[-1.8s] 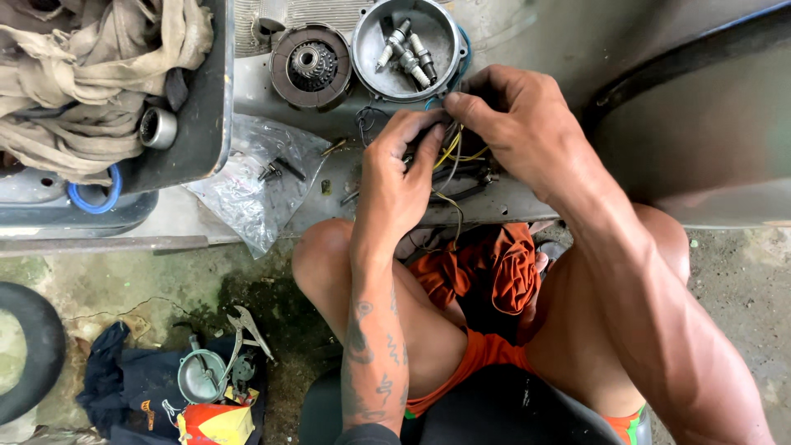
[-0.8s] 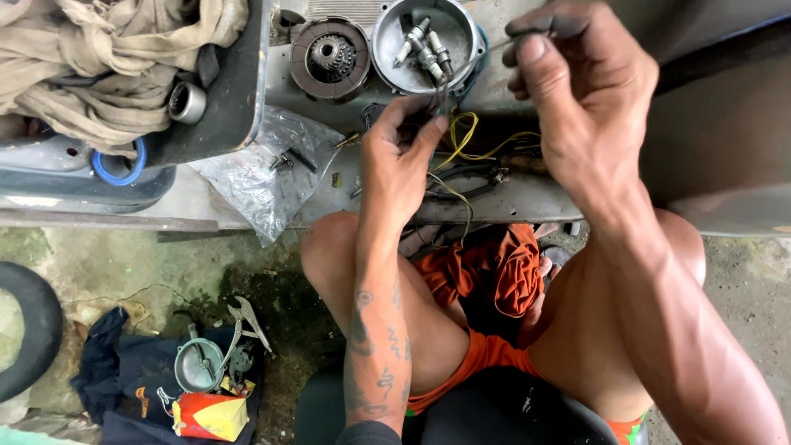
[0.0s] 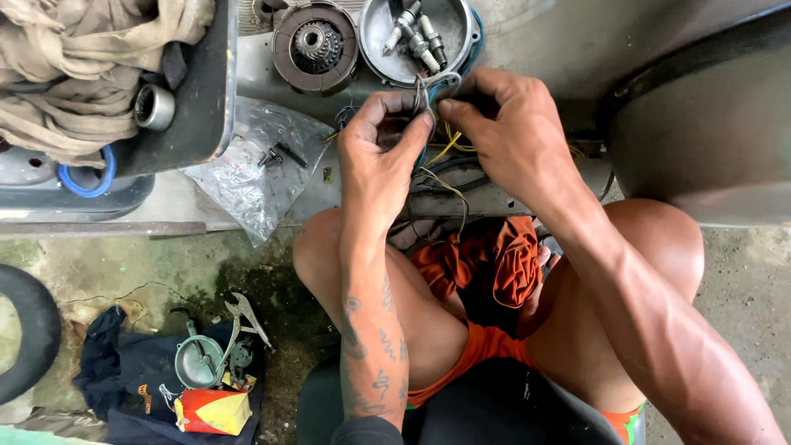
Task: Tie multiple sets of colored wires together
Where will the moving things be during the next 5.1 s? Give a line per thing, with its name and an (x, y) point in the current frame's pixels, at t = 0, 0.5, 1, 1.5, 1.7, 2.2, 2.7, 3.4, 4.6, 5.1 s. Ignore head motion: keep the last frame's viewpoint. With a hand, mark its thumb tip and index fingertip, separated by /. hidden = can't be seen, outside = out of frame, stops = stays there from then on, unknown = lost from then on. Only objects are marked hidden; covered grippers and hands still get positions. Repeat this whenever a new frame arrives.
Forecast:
bundle of blue, gray and yellow wires: (430, 121) (428, 123) (423, 126) (426, 126) (426, 127) (428, 125) (424, 126) (416, 142) (426, 136) (401, 144)
left hand: (425, 117)/(424, 106) (405, 128)/(427, 99) (405, 117)/(412, 111) (413, 127)/(419, 105) (412, 128)/(419, 101) (418, 130)/(422, 101) (406, 127)/(417, 117) (393, 123)/(397, 114) (435, 152)/(436, 112) (367, 111)/(386, 116)
right hand: (447, 103)/(448, 114) (438, 104)/(445, 110) (431, 115)/(433, 115) (431, 114)/(426, 118) (431, 110)/(429, 126) (427, 112)/(453, 131) (416, 119)/(421, 134) (427, 118)/(418, 115) (441, 111)/(432, 111) (449, 111)/(448, 110)

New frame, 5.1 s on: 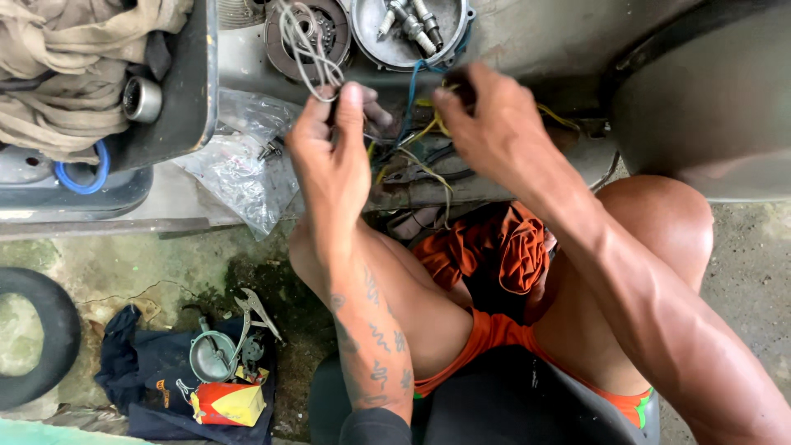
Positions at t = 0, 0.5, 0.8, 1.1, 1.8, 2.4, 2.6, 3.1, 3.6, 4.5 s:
bundle of blue, gray and yellow wires: (393, 130) (379, 151) (383, 144) (383, 140) (386, 140) (394, 147) (399, 144) (400, 115) (398, 102) (434, 117)
left hand: (354, 96)/(376, 101) (319, 109)/(351, 125) (334, 104)/(357, 99) (303, 104)/(329, 89) (357, 107)/(368, 107) (331, 101)/(344, 119) (327, 104)/(343, 116) (362, 100)/(329, 79) (383, 87)/(392, 62) (430, 132)/(441, 116)
right hand: (440, 93)/(441, 93) (412, 73)/(412, 105) (410, 110)/(412, 133) (409, 107)/(419, 133) (403, 126)/(432, 159) (486, 39)/(460, 57) (506, 18)/(472, 22) (453, 48)/(423, 16) (410, 137)/(423, 150) (457, 58)/outside

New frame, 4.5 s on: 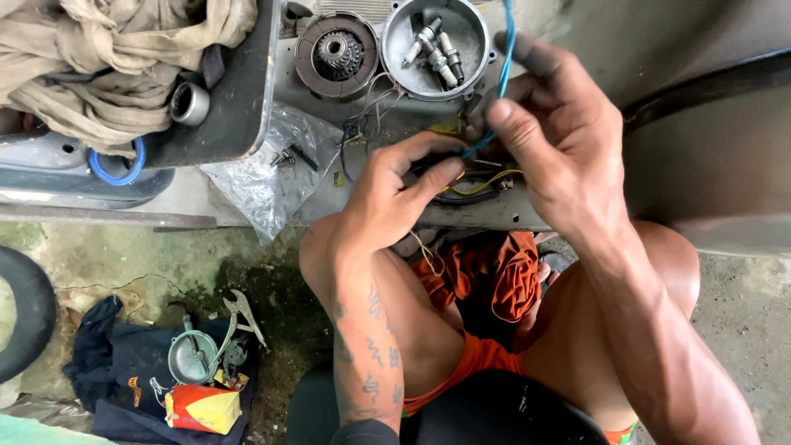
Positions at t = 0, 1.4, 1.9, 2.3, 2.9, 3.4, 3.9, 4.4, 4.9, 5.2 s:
bundle of blue, gray and yellow wires: (463, 151) (490, 152) (452, 139) (454, 148) (444, 154) (452, 154) (459, 152) (468, 162) (455, 154) (443, 151)
left hand: (458, 165)/(468, 150) (523, 194)/(510, 163) (440, 107)/(454, 96) (451, 112)/(434, 103) (423, 116)/(431, 111) (428, 117)/(449, 115) (412, 124)/(462, 110) (451, 155)/(469, 124) (425, 112)/(417, 137) (416, 106)/(403, 143)
right hand: (494, 103)/(504, 43) (498, 99)/(484, 93) (485, 118)/(487, 61) (483, 108)/(460, 91) (455, 162)/(448, 90) (454, 140)/(465, 106) (480, 110)/(473, 101) (485, 119)/(485, 130) (462, 127)/(469, 122) (461, 127)/(455, 82)

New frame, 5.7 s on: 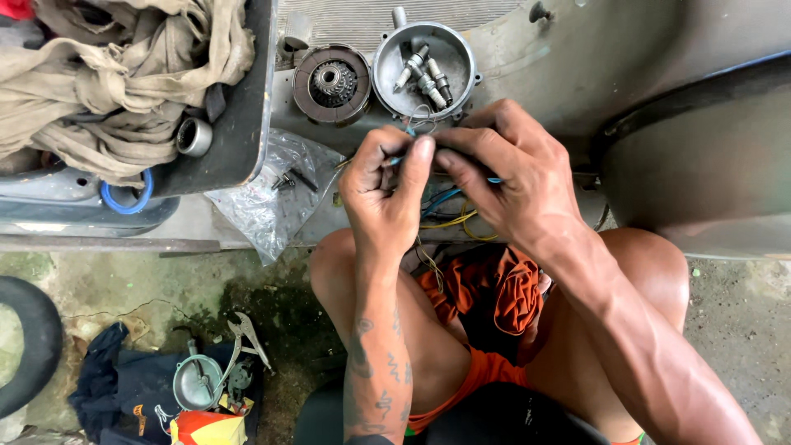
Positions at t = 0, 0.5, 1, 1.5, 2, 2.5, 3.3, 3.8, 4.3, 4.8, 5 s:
bundle of blue, gray and yellow wires: (439, 183) (439, 176) (452, 169) (466, 172) (444, 147) (440, 165) (448, 156) (479, 161) (449, 142) (458, 142) (476, 139)
left hand: (423, 144)/(413, 167) (408, 136)/(397, 125) (425, 159)/(433, 147) (459, 173)/(460, 170) (411, 149)/(417, 144) (423, 170)/(422, 180) (441, 182)/(450, 175) (464, 186)/(466, 202) (433, 161)/(434, 186) (446, 167)/(444, 189) (465, 170)/(462, 192)
right hand: (442, 152)/(436, 129) (441, 152)/(455, 135) (473, 122)/(483, 121) (467, 128)/(478, 125) (475, 129)/(472, 90) (483, 112)/(479, 123) (498, 95)/(479, 90) (569, 60)/(549, 95) (538, 85)/(536, 68) (478, 120)/(474, 144) (530, 87)/(519, 105)

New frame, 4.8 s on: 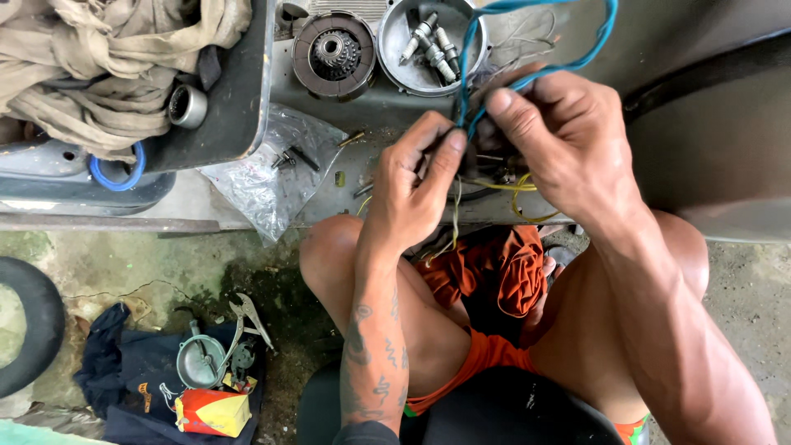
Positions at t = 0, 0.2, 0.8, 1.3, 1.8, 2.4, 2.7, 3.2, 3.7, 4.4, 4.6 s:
bundle of blue, gray and yellow wires: (472, 114) (494, 110) (501, 87) (501, 74) (529, 78) (520, 90) (516, 93) (487, 100) (478, 113) (463, 111) (465, 111)
left hand: (459, 142)/(456, 165) (480, 144)/(475, 169) (478, 137)/(471, 158) (489, 115)/(489, 129) (500, 132)/(514, 111) (500, 142)/(499, 90) (479, 132)/(493, 98) (474, 139)/(481, 125) (476, 134)/(476, 143) (450, 114)/(459, 125) (458, 121)/(468, 121)
right hand: (496, 89)/(489, 117) (556, 49)/(541, 71) (484, 96)/(482, 113) (492, 84)/(502, 104) (530, 59)/(548, 92) (536, 57)/(538, 105) (552, 43)/(569, 106) (476, 123)/(487, 131) (480, 163)/(477, 157) (490, 145)/(520, 168) (493, 129)/(501, 145)

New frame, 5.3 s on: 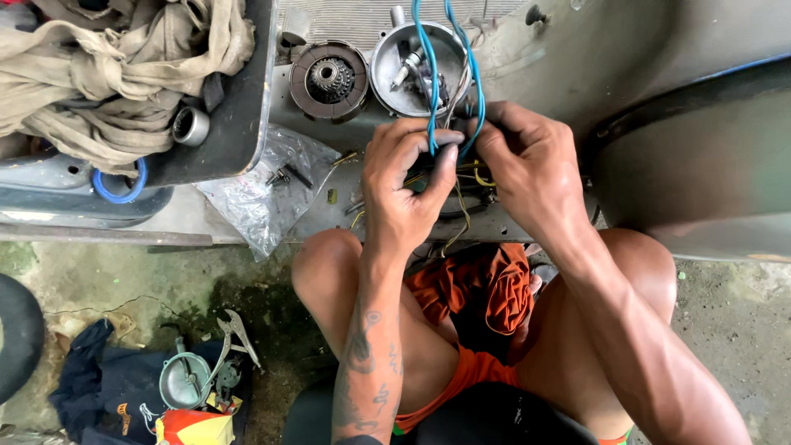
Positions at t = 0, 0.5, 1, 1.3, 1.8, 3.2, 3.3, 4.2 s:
bundle of blue, gray and yellow wires: (452, 124) (446, 120) (439, 119) (439, 117) (445, 119) (468, 136) (461, 132) (470, 125)
left hand: (452, 146)/(458, 139) (464, 146)/(453, 131) (460, 150)/(450, 141) (456, 148)/(447, 143) (463, 151)/(451, 150) (474, 152)/(455, 148) (469, 150)/(458, 145) (458, 144)/(464, 140)
right hand: (474, 120)/(459, 123) (467, 116)/(459, 107) (464, 127)/(452, 109) (465, 128)/(455, 101) (472, 120)/(463, 123) (503, 90)/(491, 84) (485, 98)/(471, 90) (590, 16)/(574, 29)

